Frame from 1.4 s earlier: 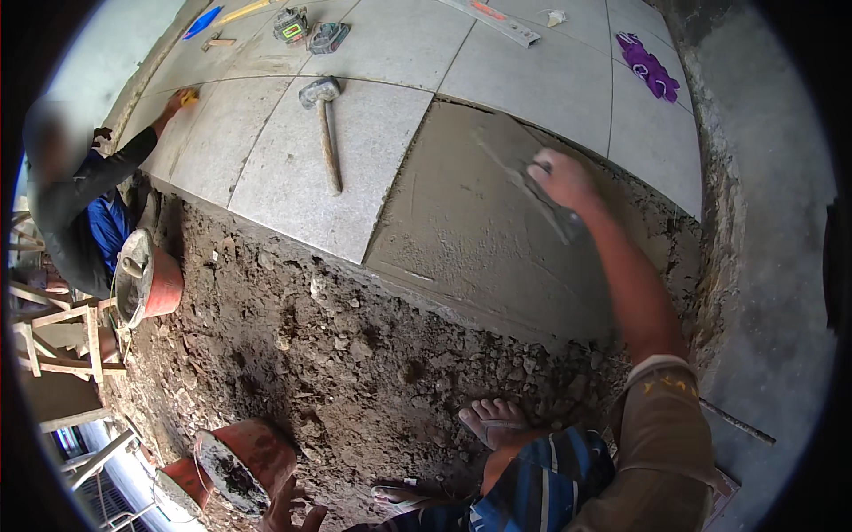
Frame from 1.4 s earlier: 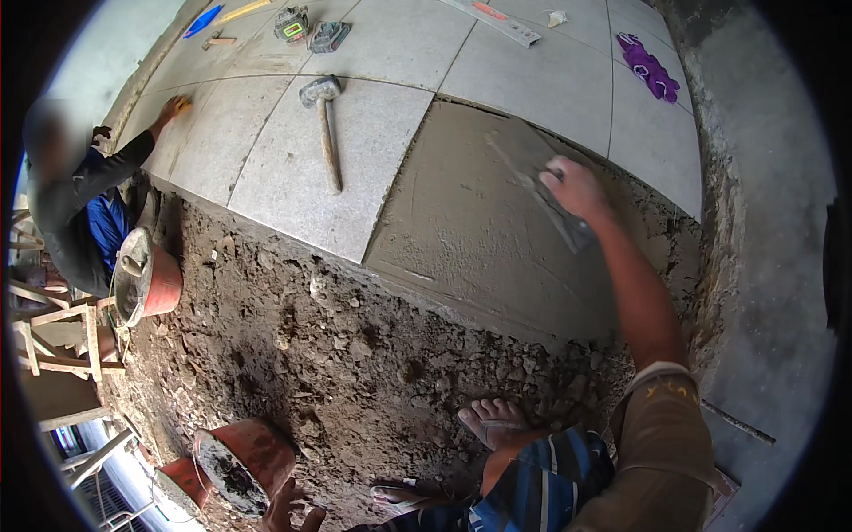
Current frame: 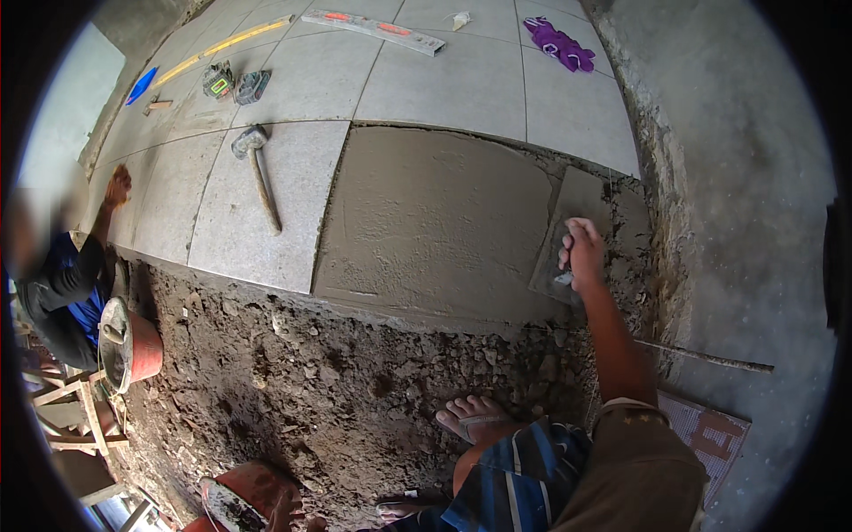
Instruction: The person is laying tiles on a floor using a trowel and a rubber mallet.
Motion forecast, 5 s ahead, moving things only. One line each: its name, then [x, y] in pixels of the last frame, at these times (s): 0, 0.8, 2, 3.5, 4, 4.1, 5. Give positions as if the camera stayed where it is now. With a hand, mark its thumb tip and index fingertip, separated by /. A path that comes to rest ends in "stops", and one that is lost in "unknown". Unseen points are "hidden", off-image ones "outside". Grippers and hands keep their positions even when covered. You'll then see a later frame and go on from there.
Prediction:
rectangular mortar-covered trowel: [570, 237] [398, 226] [393, 234] [415, 278] [462, 188] [471, 187] [491, 219]
left hand: [319, 520]/[288, 494] outside/[291, 509] [320, 518]/[290, 491] [318, 514]/[286, 487] [314, 514]/[284, 486] [313, 512]/[284, 486] [309, 508]/[279, 481]
right hand: [572, 222]/[566, 223] [384, 210]/[383, 222] [391, 218]/[398, 229] [407, 281]/[409, 266] [454, 176]/[464, 170] [465, 184]/[467, 180] [484, 208]/[481, 214]

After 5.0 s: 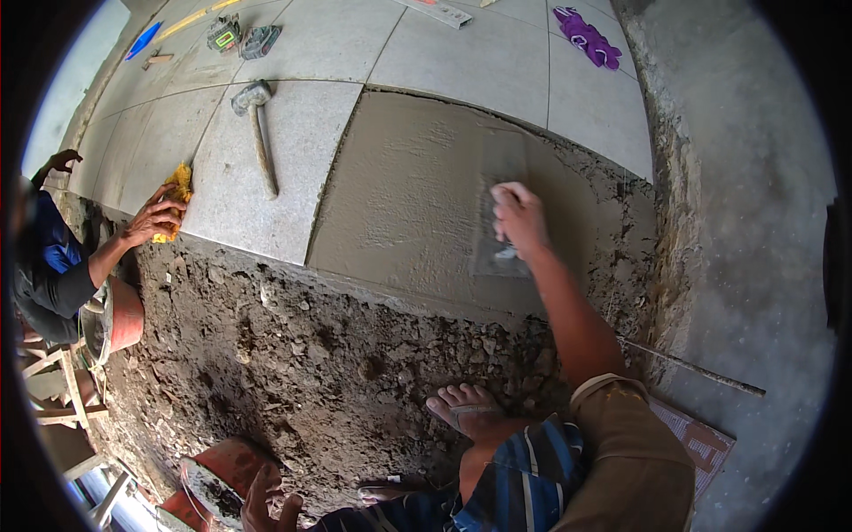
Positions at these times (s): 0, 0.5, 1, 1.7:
rectangular mortar-covered trowel: [503, 203] [521, 249] [536, 226] [522, 216]
left hand: [295, 498]/[264, 468] [300, 492]/[269, 462] [301, 486]/[274, 457] [335, 513]/[301, 485]
right hand: [498, 191]/[493, 197] [526, 258]/[520, 265] [532, 220]/[526, 225] [529, 195]/[524, 199]

